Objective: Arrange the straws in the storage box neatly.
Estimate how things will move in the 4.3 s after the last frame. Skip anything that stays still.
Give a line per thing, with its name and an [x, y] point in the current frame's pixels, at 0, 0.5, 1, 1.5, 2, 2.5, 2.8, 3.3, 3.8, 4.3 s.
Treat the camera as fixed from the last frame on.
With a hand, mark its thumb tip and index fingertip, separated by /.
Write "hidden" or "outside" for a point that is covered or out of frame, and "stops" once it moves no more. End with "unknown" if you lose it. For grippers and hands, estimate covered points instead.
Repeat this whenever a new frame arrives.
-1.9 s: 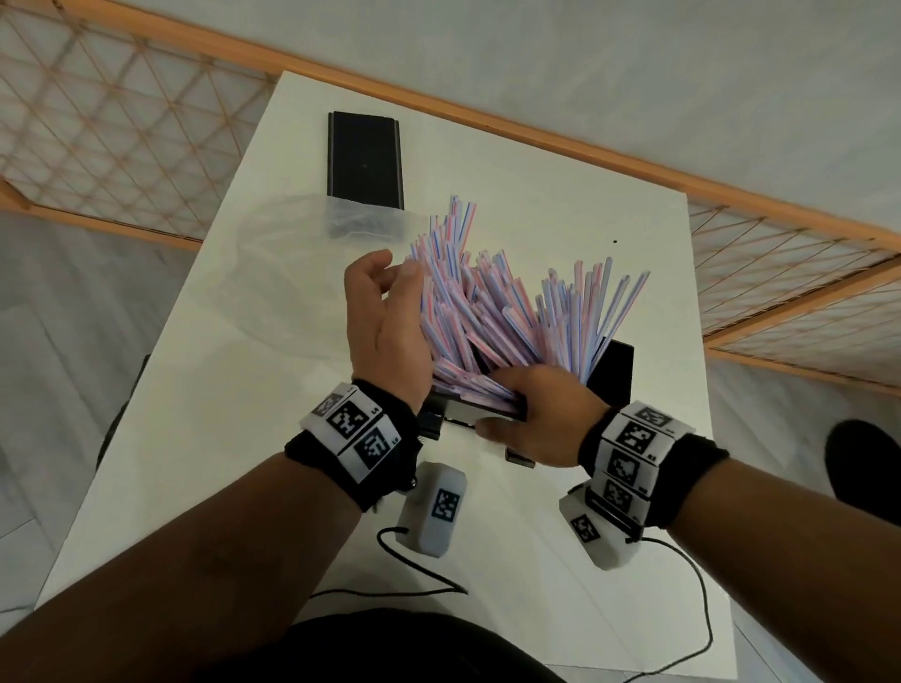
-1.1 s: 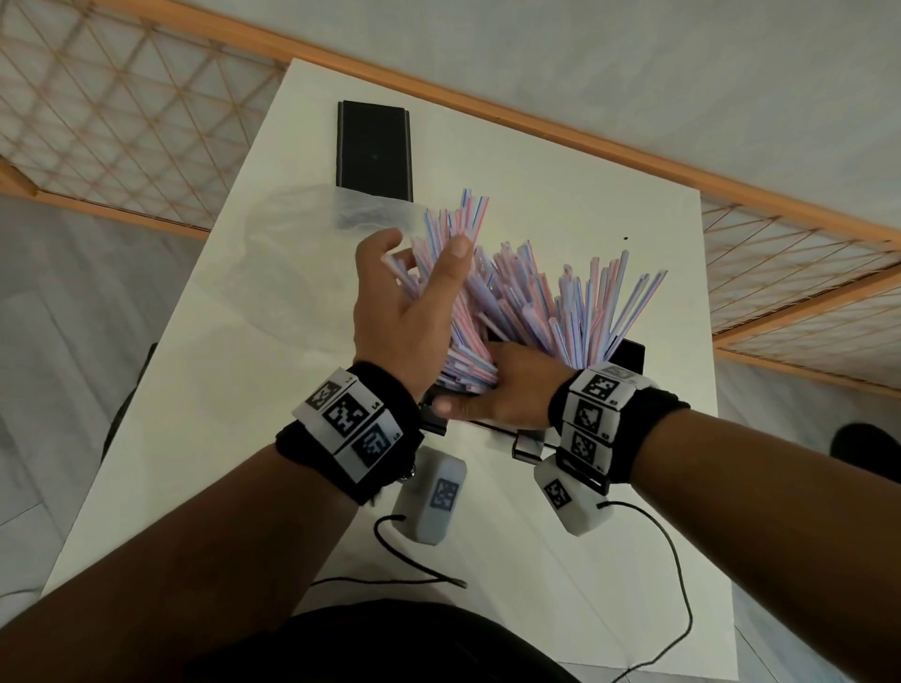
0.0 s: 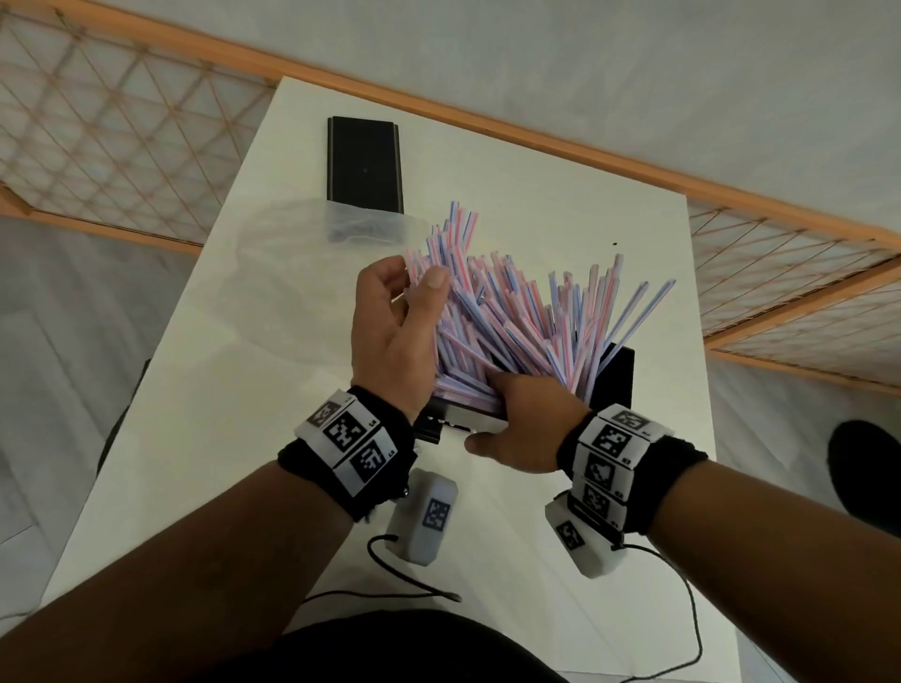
left hand: [435, 267]/[419, 266] [471, 293]/[419, 271] [442, 268]/[394, 256] [443, 282]/[408, 269] [460, 274]/[406, 267] [451, 281]/[408, 272] [444, 285]/[414, 279] [467, 284]/[418, 276] [463, 277]/[412, 266] [472, 291]/[420, 278]
right hand: [462, 438]/[478, 401] [431, 421]/[472, 403] [455, 409]/[505, 401] [441, 425]/[487, 413] [425, 414]/[449, 361] [482, 428]/[505, 405] [470, 429]/[476, 381] [419, 418]/[453, 395] [401, 411]/[437, 377] [423, 413]/[466, 378]

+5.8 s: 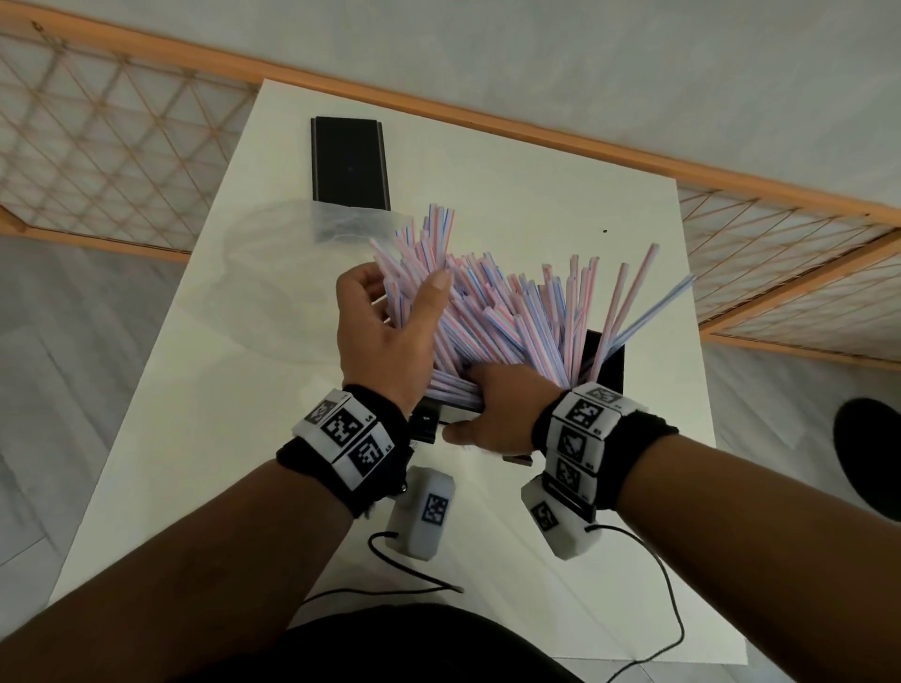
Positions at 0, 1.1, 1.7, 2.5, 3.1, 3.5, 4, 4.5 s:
bundle of pink and blue striped straws: [490, 318] [485, 322] [486, 316] [486, 323] [487, 311] [479, 304] [488, 320] [488, 332]
left hand: [441, 271]/[393, 269] [439, 285]/[394, 272] [449, 291]/[394, 274] [433, 281]/[396, 272] [437, 285]/[388, 267] [445, 281]/[401, 270] [449, 282]/[383, 266] [449, 269]/[398, 257]
right hand: [439, 428]/[460, 401] [459, 435]/[479, 413] [438, 426]/[453, 395] [466, 434]/[474, 395] [425, 439]/[431, 390] [433, 439]/[430, 378] [465, 435]/[479, 361] [499, 393]/[523, 373]

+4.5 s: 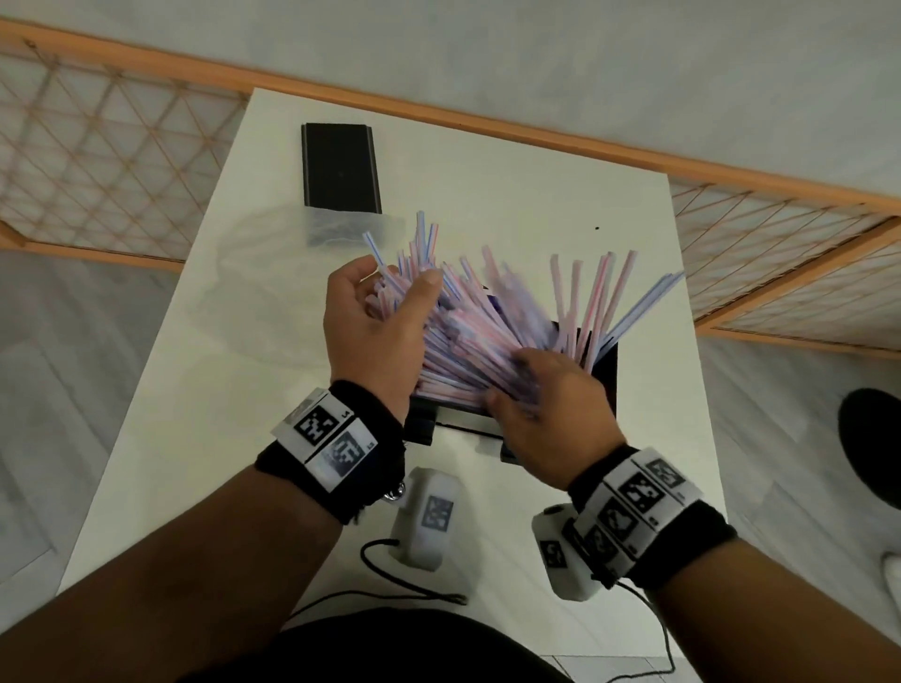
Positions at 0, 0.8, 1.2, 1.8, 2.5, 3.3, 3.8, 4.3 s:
bundle of pink and blue striped straws: [476, 331] [480, 340] [474, 341] [505, 351] [491, 356] [506, 345] [486, 351] [484, 328]
left hand: [434, 270]/[384, 259] [424, 284]/[378, 269] [422, 277]/[373, 258] [515, 271]/[495, 208] [507, 280]/[515, 271] [504, 295]/[517, 312] [506, 296]/[499, 317] [471, 311]/[447, 333]
right hand: [489, 391]/[513, 371] [533, 334]/[556, 337] [548, 334]/[552, 333] [471, 401]/[518, 342] [483, 389]/[515, 345] [480, 373]/[521, 318] [477, 368]/[494, 347] [439, 360]/[505, 296]

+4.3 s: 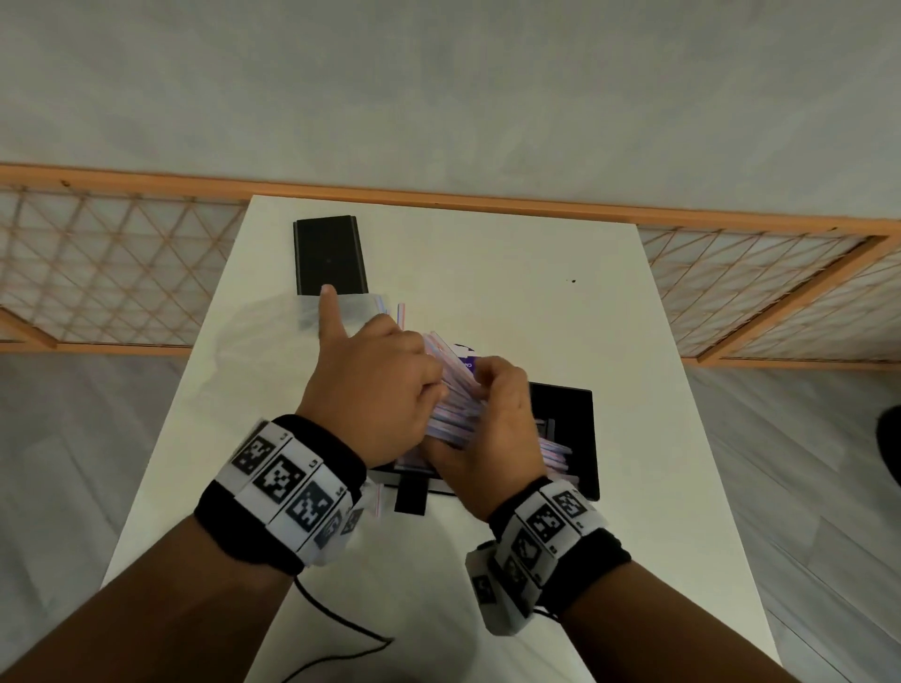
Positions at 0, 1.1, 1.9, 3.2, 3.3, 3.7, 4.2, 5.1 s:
bundle of pink and blue striped straws: [453, 399] [474, 430] [473, 418] [428, 386] [414, 401] [417, 404] [416, 406] [437, 439]
left hand: [438, 385]/[419, 406] [467, 368]/[471, 370] [475, 370]/[471, 374] [419, 354]/[407, 327] [383, 338]/[371, 313] [407, 449]/[366, 357] [354, 350]/[317, 296] [504, 210]/[437, 262]
right hand: [414, 434]/[471, 366] [444, 463]/[461, 397] [449, 469]/[497, 399] [413, 436]/[456, 379] [414, 455]/[459, 395] [449, 460]/[508, 395] [427, 443]/[491, 365] [419, 314]/[413, 334]

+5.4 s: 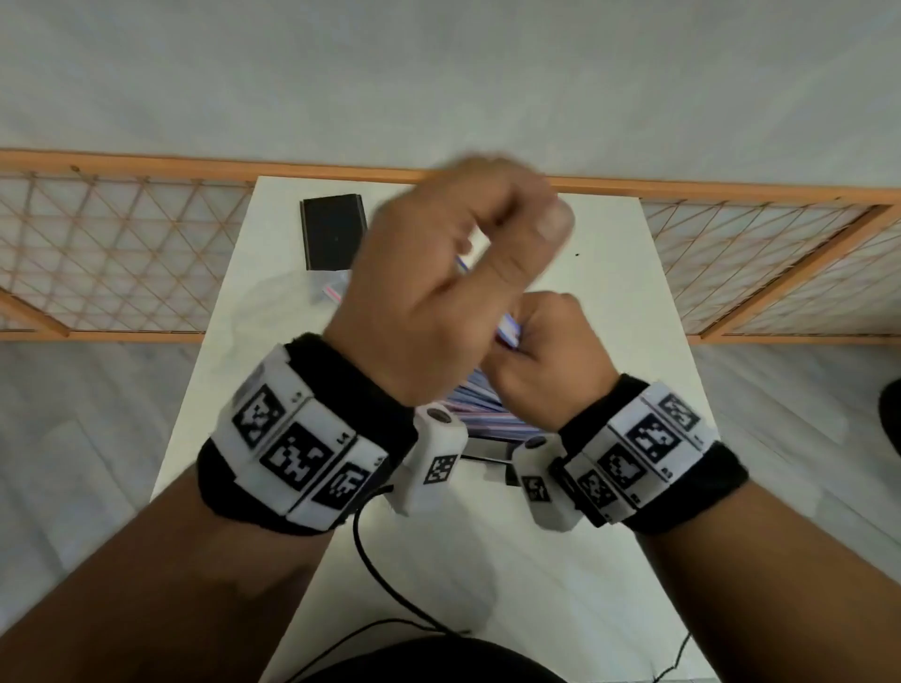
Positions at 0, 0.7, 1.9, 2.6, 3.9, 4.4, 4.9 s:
bundle of pink and blue striped straws: [476, 401] [431, 362] [488, 380] [437, 369] [431, 360] [427, 368] [434, 370]
left hand: [532, 186]/[530, 221] [298, 268]/[315, 287] [488, 291]/[497, 295] [381, 189]/[365, 190] [404, 281]/[380, 285] [334, 391]/[349, 391] [399, 454]/[391, 447]
right hand: [470, 318]/[512, 363] [440, 414]/[502, 358] [482, 409]/[521, 361] [460, 417]/[496, 357] [428, 405]/[478, 350] [457, 404]/[488, 370] [466, 410]/[470, 390]

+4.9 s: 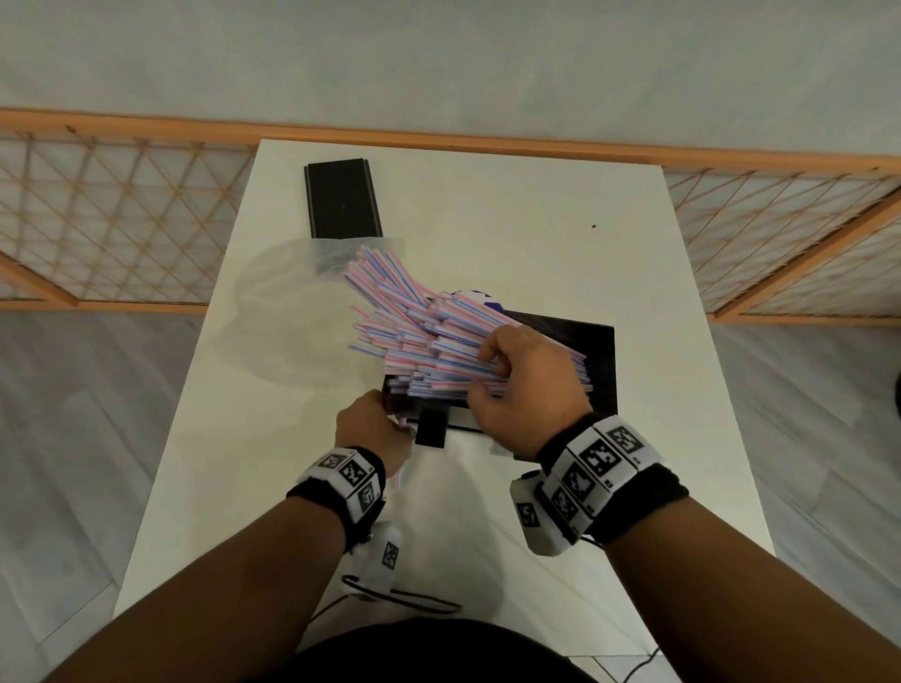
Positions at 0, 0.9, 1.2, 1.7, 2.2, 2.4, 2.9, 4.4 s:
bundle of pink and blue striped straws: [443, 342] [433, 333] [430, 334] [456, 346] [445, 337] [446, 336] [459, 328] [456, 329]
single striped straw: [400, 448] [394, 451] [432, 457] [479, 271] hidden hidden hidden hidden
left hand: [406, 428]/[399, 421] [389, 486]/[387, 479] [420, 487]/[415, 495] [427, 252]/[428, 270] [362, 261]/[383, 308] [363, 259]/[382, 297] [371, 253]/[373, 294] [408, 299]/[394, 288]
right hand: [476, 385]/[481, 364] [466, 365]/[474, 345] [473, 345]/[480, 341] [515, 302]/[508, 360] [461, 393]/[487, 379] [447, 403]/[476, 376] [424, 407]/[450, 380] [446, 390]/[473, 371]

